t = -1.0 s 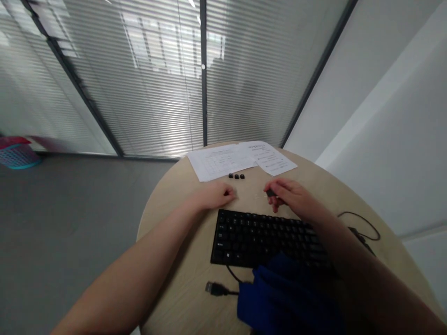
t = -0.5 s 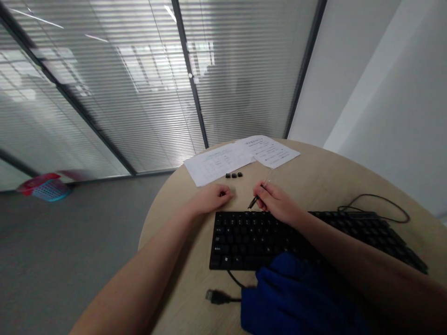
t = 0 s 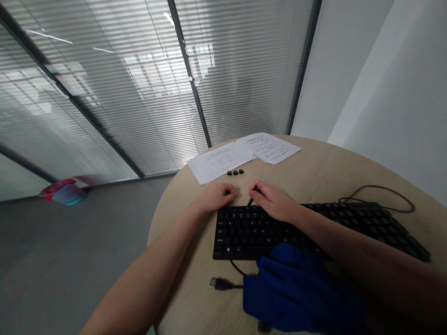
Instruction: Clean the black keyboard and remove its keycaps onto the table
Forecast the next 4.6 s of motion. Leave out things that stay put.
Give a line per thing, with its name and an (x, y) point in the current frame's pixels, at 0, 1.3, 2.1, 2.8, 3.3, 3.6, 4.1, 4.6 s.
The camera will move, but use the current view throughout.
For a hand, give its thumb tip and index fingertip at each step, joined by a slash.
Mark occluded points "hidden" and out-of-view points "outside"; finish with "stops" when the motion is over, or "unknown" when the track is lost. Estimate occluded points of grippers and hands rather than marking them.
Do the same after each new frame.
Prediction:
black wire keycap puller: (255, 192) (254, 194) (258, 188) (264, 182) (257, 197) (258, 196) (265, 185) hidden
black keycap: hidden (249, 208) (246, 197) (241, 190) (245, 196) (246, 195) (256, 184) (255, 170)
left hand: (235, 195)/(231, 201) (240, 199)/(236, 204) (239, 189)/(240, 197) (240, 194)/(240, 194) (244, 199)/(243, 201) (243, 198)/(243, 201) (240, 200)/(243, 200) (243, 205)/(245, 209)
right hand: (249, 194)/(251, 198) (248, 199)/(249, 203) (254, 187)/(255, 191) (263, 185)/(260, 191) (248, 200)/(242, 196) (249, 199)/(246, 196) (256, 189)/(255, 185) (255, 172)/(255, 170)

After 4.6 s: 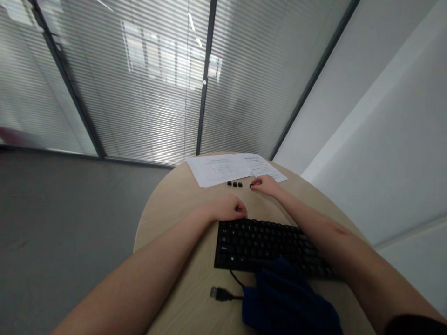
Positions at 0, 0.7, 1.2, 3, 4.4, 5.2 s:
black wire keycap puller: hidden hidden hidden (266, 209) (260, 214) (273, 202)
right hand: (252, 188)/(251, 186) (246, 188)/(245, 184) (247, 188)/(245, 185) (268, 200)/(264, 210) (255, 218)/(254, 221) (270, 202)/(266, 209)

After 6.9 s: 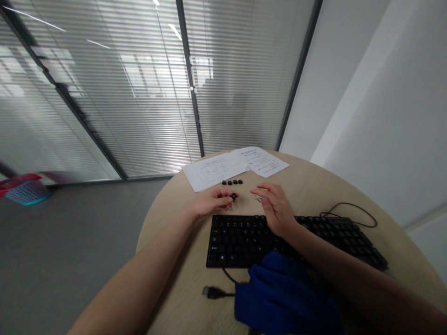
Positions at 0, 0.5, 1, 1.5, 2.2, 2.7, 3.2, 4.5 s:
black wire keycap puller: (261, 199) (256, 212) (261, 205) hidden hidden hidden (324, 216) (302, 214)
black keycap: (233, 196) (243, 207) (247, 203) (248, 183) (246, 181) stops
left hand: (234, 201)/(238, 199) (241, 213)/(246, 213) (237, 209)/(241, 209) (236, 213)/(241, 214) (238, 212)/(243, 209) (234, 209)/(236, 211) (233, 197)/(230, 202) (225, 180)/(223, 194)
right hand: (263, 200)/(251, 194) (248, 212)/(243, 204) (250, 208)/(251, 204) (250, 186)/(251, 185) (248, 184)/(248, 182) (271, 176)/(270, 179) (338, 192)/(312, 207) (294, 216)/(292, 218)

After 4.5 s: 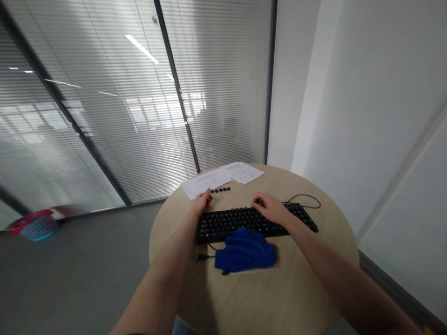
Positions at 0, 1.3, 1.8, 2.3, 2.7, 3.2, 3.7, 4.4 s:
black wire keycap puller: (259, 202) (256, 201) (257, 202) (256, 202) (247, 203) (238, 198) stops
left hand: (211, 188)/(211, 199) (203, 188)/(207, 200) (206, 189)/(210, 201) (218, 196)/(214, 206) (221, 204)/(216, 210) (224, 208)/(220, 214) (225, 208)/(220, 214) (223, 213)/(220, 215)
right hand: (253, 204)/(254, 206) (257, 200)/(256, 205) (254, 201)/(255, 206) (257, 199)/(254, 203) (249, 200)/(246, 202) (235, 190)/(238, 198) (238, 193)/(239, 202) (236, 194)/(239, 203)

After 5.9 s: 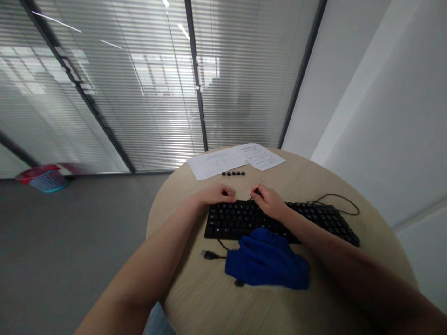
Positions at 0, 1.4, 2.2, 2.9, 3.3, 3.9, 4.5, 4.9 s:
black wire keycap puller: (256, 192) (257, 193) (255, 197) (248, 201) (248, 197) (253, 193) (261, 193) hidden
black keycap: hidden (249, 201) (242, 195) (236, 195) (236, 192) (239, 189) (250, 190) (250, 174)
left hand: (236, 202)/(227, 202) (236, 201)/(228, 202) (241, 199)/(246, 195) (239, 201)/(239, 198) (237, 198)/(237, 195) (239, 194)/(242, 186) (241, 198)/(244, 190) (238, 201)/(236, 203)
right hand: (251, 194)/(251, 196) (253, 193)/(252, 196) (253, 200)/(248, 199) (253, 210)/(244, 207) (257, 204)/(245, 203) (253, 195)/(245, 190) (251, 194)/(250, 190) (251, 175)/(252, 174)

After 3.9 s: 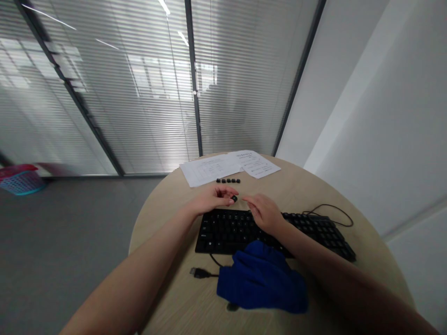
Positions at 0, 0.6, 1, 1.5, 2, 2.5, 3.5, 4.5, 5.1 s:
black wire keycap puller: (249, 203) (257, 203) hidden hidden hidden (282, 190) (260, 199) (261, 203) (265, 200)
black keycap: (234, 198) (246, 200) (245, 182) stops
left hand: (234, 204)/(237, 195) (236, 208)/(240, 200) (233, 211)/(231, 213) stops
right hand: (249, 205)/(240, 200) (247, 204)/(245, 200) (247, 183)/(247, 182) (244, 183)/(244, 182) (245, 179)/(245, 177) (281, 175)/(272, 187) (254, 196)/(256, 203) (254, 205)/(254, 208) (260, 199)/(259, 203)

